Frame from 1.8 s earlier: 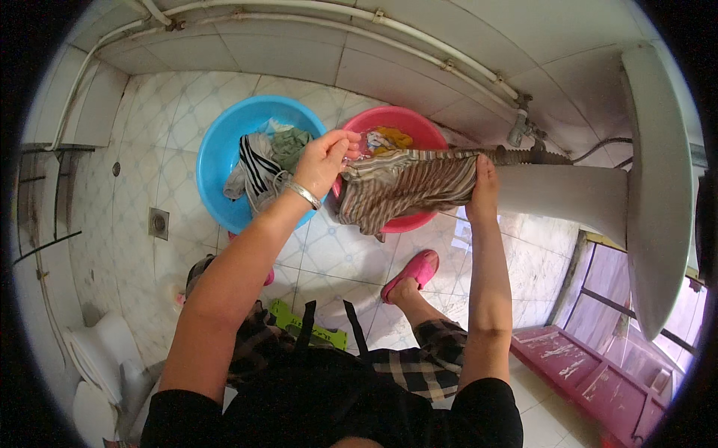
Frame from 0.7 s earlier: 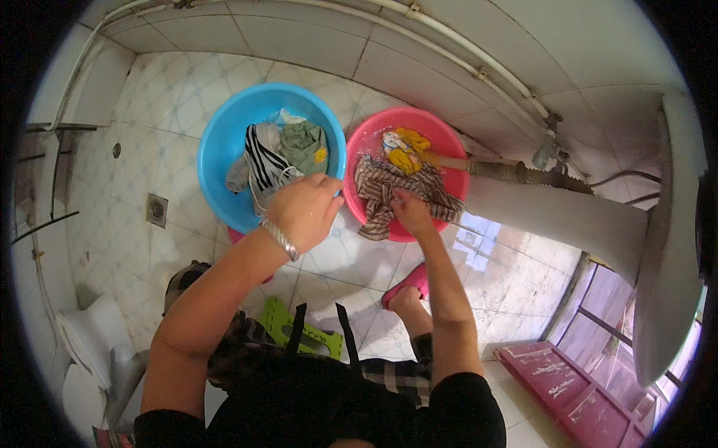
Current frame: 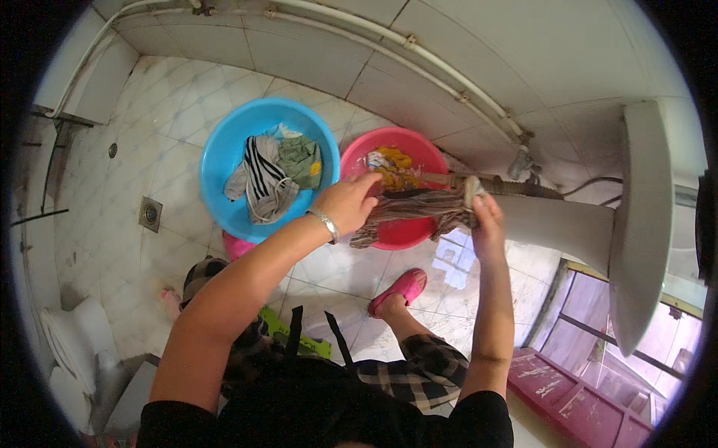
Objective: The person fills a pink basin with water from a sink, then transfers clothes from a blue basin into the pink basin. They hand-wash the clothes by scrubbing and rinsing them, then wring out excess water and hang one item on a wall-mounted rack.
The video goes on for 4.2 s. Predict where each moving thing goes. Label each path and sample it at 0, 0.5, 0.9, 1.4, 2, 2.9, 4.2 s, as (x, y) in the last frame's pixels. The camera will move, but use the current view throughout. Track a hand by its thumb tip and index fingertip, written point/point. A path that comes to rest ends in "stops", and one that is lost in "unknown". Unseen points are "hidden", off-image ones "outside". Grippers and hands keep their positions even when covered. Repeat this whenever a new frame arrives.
brown striped garment: (417, 208) (424, 215) (441, 212) (371, 199) (386, 206) (373, 201) (387, 233)
left hand: (373, 201)/(376, 175) (407, 193)/(418, 187) (422, 196)/(434, 187) (356, 192)/(362, 176) (344, 179)/(347, 172) (338, 190)/(340, 183) (358, 245)/(362, 210)
right hand: (475, 199)/(464, 186) (457, 242)/(468, 205) (452, 229)/(475, 196) (381, 226)/(374, 214) (414, 204)/(417, 194) (358, 219)/(368, 210) (429, 218)/(409, 201)

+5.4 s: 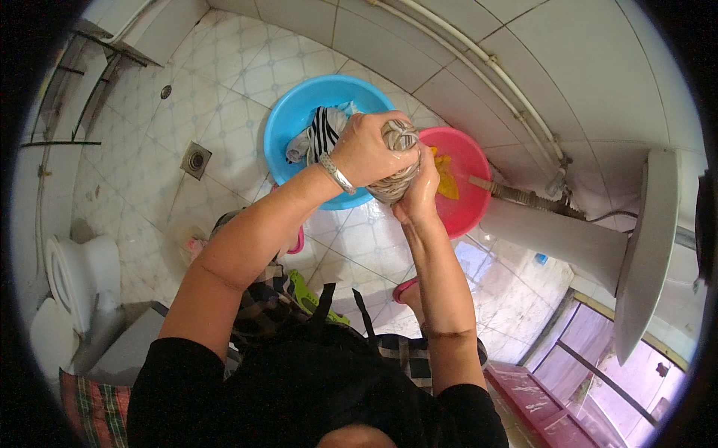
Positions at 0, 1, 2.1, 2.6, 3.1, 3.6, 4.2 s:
brown striped garment: (397, 162) (465, 179) (429, 193) (456, 163) (368, 128) (330, 102) (337, 119)
left hand: (414, 151)/(407, 136) (434, 155)/(427, 137) (397, 167)/(395, 156) (408, 179)/(409, 128) (353, 129)/(366, 108) (310, 75)/(359, 89) (346, 85)/(348, 87)
right hand: (422, 141)/(396, 133) (495, 169)/(506, 171) (432, 218)/(438, 217) (509, 181)/(512, 179) (403, 125)/(376, 121) (311, 128)/(314, 102) (366, 86)/(352, 94)

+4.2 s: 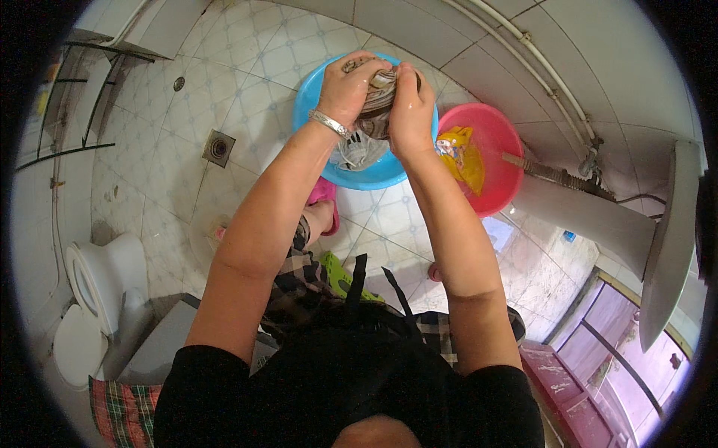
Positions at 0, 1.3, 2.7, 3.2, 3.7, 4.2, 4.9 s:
brown striped garment: (377, 99) (534, 176) (540, 179) (457, 171) (559, 183) (525, 180) (519, 191)
left hand: (384, 63)/(386, 65) (461, 128)/(454, 128) (464, 140)/(458, 145) (461, 155)/(454, 149) (502, 190)/(512, 135) (522, 161)/(525, 147) (508, 184)/(513, 164)
right hand: (406, 64)/(389, 72) (557, 160)/(558, 154) (567, 184)/(571, 187) (458, 174)/(463, 172) (611, 182)/(597, 192) (559, 207)/(547, 200) (548, 203)/(532, 184)

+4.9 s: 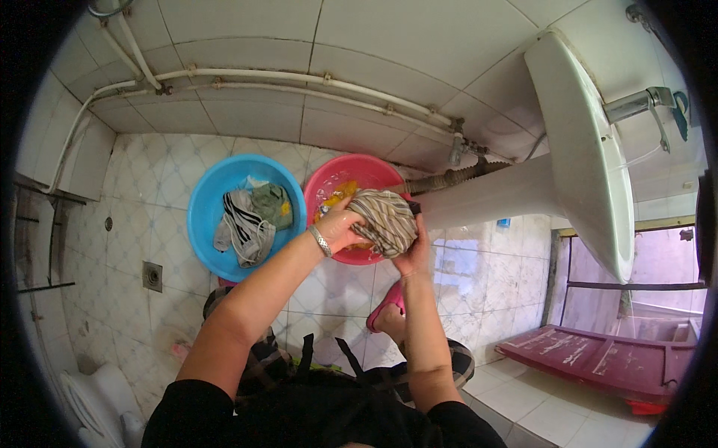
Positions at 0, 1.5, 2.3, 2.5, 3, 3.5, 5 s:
brown striped garment: (384, 221) (378, 213) (379, 213) (372, 219) (357, 211) (362, 222) (373, 237)
left hand: (364, 221)/(368, 199) (396, 230)/(395, 222) (375, 233)/(390, 238) (353, 228)/(389, 240) (360, 219)/(369, 223) (386, 230)/(384, 228) (252, 264)/(270, 241)
right hand: (422, 214)/(398, 206) (369, 196)/(371, 159) (443, 183)/(393, 160) (430, 191)/(392, 148) (340, 160)/(345, 175) (342, 196)/(352, 192) (420, 261)/(423, 252)

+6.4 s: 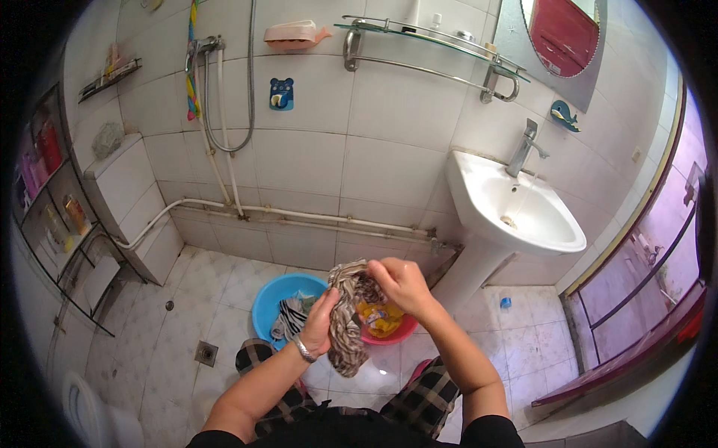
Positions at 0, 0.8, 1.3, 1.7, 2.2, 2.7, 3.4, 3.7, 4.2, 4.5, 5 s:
brown striped garment: (350, 311) (323, 294) (320, 300) (320, 300) (322, 298) (317, 295) (326, 294) (319, 302) (334, 232) (348, 128) (345, 92)
left hand: (337, 290)/(352, 284) (315, 285)/(324, 282) (309, 289)/(319, 286) (310, 288)/(320, 285) (316, 292)/(325, 289) (300, 290)/(317, 295) (313, 290)/(325, 290) (309, 293)/(320, 292) (331, 235)/(335, 222) (369, 132)/(360, 112) (380, 53)/(380, 47)
right hand: (370, 266)/(375, 269) (371, 62)/(371, 49) (443, 84)/(438, 69) (430, 97)/(423, 82) (405, 148)/(396, 148) (369, 343)/(370, 346) (389, 265)/(389, 255) (379, 81)/(377, 59) (406, 173)/(403, 147) (396, 301)/(394, 284) (396, 324)/(393, 311)

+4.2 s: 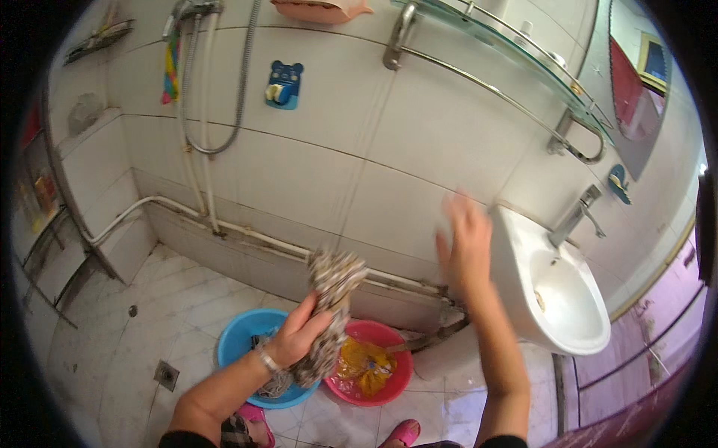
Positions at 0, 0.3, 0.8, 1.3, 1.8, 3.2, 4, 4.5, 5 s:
brown striped garment: (330, 308) (380, 157) (380, 94) (396, 126) (367, 116) (372, 115) (361, 96) (365, 119) (368, 144)
left hand: (325, 314)/(335, 290) (415, 171)/(406, 133) (441, 49)/(441, 42) (452, 41)/(435, 34) (442, 37)/(418, 34) (434, 35)/(409, 34) (380, 6)/outside unknown
right hand: (447, 232)/(454, 197) (395, 382)/(397, 363) (389, 404)/(388, 387) (389, 410)/(391, 396) (389, 412)/(390, 403) (380, 421)/(381, 413) (371, 425)/(372, 419) (376, 432)/(379, 428) (371, 432)/(373, 427)

